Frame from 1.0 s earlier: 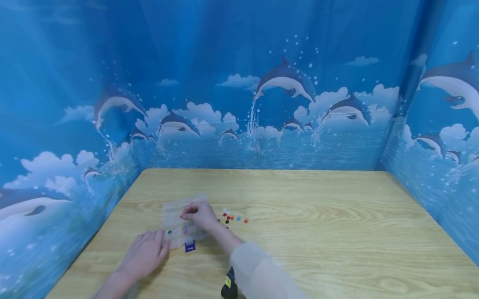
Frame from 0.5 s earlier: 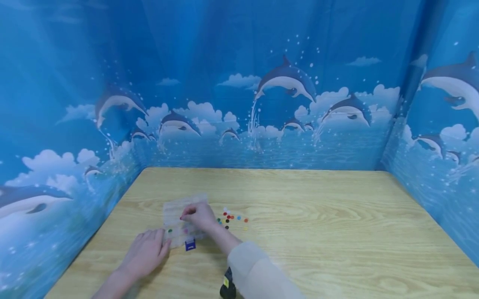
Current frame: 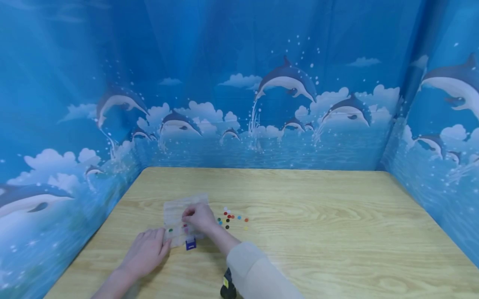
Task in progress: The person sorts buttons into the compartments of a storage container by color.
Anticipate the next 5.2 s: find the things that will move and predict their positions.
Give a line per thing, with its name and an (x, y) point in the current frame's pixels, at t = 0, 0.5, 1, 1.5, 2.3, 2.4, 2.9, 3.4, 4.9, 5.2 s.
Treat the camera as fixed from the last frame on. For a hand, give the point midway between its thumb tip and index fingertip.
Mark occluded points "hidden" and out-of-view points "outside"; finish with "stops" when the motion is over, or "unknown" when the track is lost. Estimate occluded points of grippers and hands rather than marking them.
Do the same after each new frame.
green button: (219, 219) (219, 219) (219, 219) (219, 219) (219, 219) (219, 219) (219, 219) (219, 221) (222, 207) (220, 204)
right hand: (181, 220) (185, 211) (198, 204) (213, 204) (218, 213) (218, 214) (217, 218) (217, 220) (222, 207) (220, 204)

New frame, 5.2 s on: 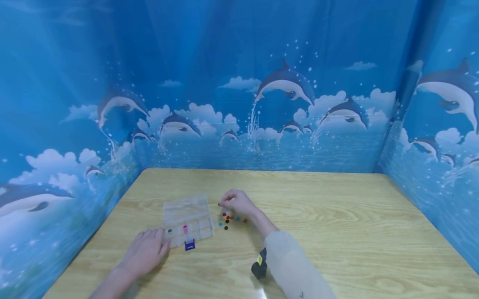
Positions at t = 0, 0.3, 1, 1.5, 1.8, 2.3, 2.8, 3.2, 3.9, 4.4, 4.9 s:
green button: (219, 204) (214, 204) (191, 210) (177, 214) (172, 220) (170, 223) (170, 231) stops
right hand: (219, 205) (214, 204) (191, 210) (177, 213) (171, 221) (170, 223) (172, 227) (172, 216) (200, 194) (216, 192) (227, 195)

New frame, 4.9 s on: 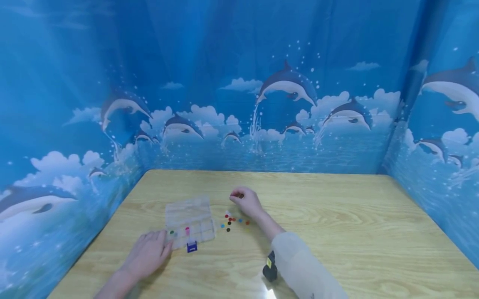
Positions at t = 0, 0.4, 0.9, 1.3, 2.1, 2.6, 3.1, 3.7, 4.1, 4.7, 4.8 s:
white button: (228, 212) (228, 212) (228, 212) (228, 212) (227, 212) (228, 212) (228, 208) (224, 204) (218, 204) (209, 210) (206, 211)
right hand: (229, 197) (229, 201) (226, 208) (225, 210) (225, 213) (227, 213) (228, 206) (223, 202) (217, 203) (208, 209) (206, 209)

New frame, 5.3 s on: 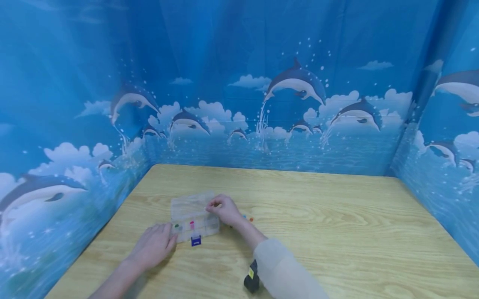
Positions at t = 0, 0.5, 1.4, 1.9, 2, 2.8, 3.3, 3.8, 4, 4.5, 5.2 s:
white button: (207, 209) (201, 215) (202, 221) stops
right hand: (205, 209) (201, 213) (216, 204) (229, 204) (231, 204) (233, 209) (233, 210) (233, 211) (233, 211) (234, 212) (234, 205)

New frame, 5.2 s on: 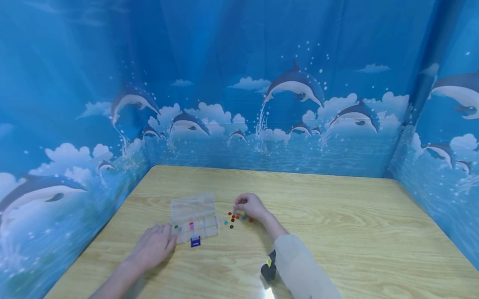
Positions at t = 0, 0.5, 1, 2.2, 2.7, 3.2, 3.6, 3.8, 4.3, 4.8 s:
white button: (234, 208) (233, 207) (226, 208) (206, 213) (203, 215) (202, 218) (202, 224) stops
right hand: (234, 206) (233, 206) (225, 207) (205, 213) (203, 215) (202, 216) (207, 210) (211, 207) (224, 203) (232, 209)

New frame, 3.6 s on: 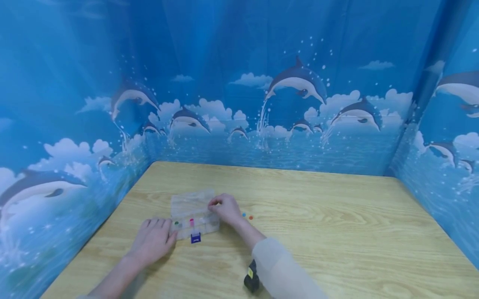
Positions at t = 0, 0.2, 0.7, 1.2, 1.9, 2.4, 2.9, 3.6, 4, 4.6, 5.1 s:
red button: (233, 214) (233, 214) (233, 214) (233, 214) (233, 214) (233, 214) (233, 214) (233, 211) (233, 206) (224, 204) (217, 206)
right hand: (208, 207) (212, 204) (224, 201) (232, 206) (232, 212) (231, 213) (232, 214) (233, 211) (233, 206) (224, 205) (217, 206)

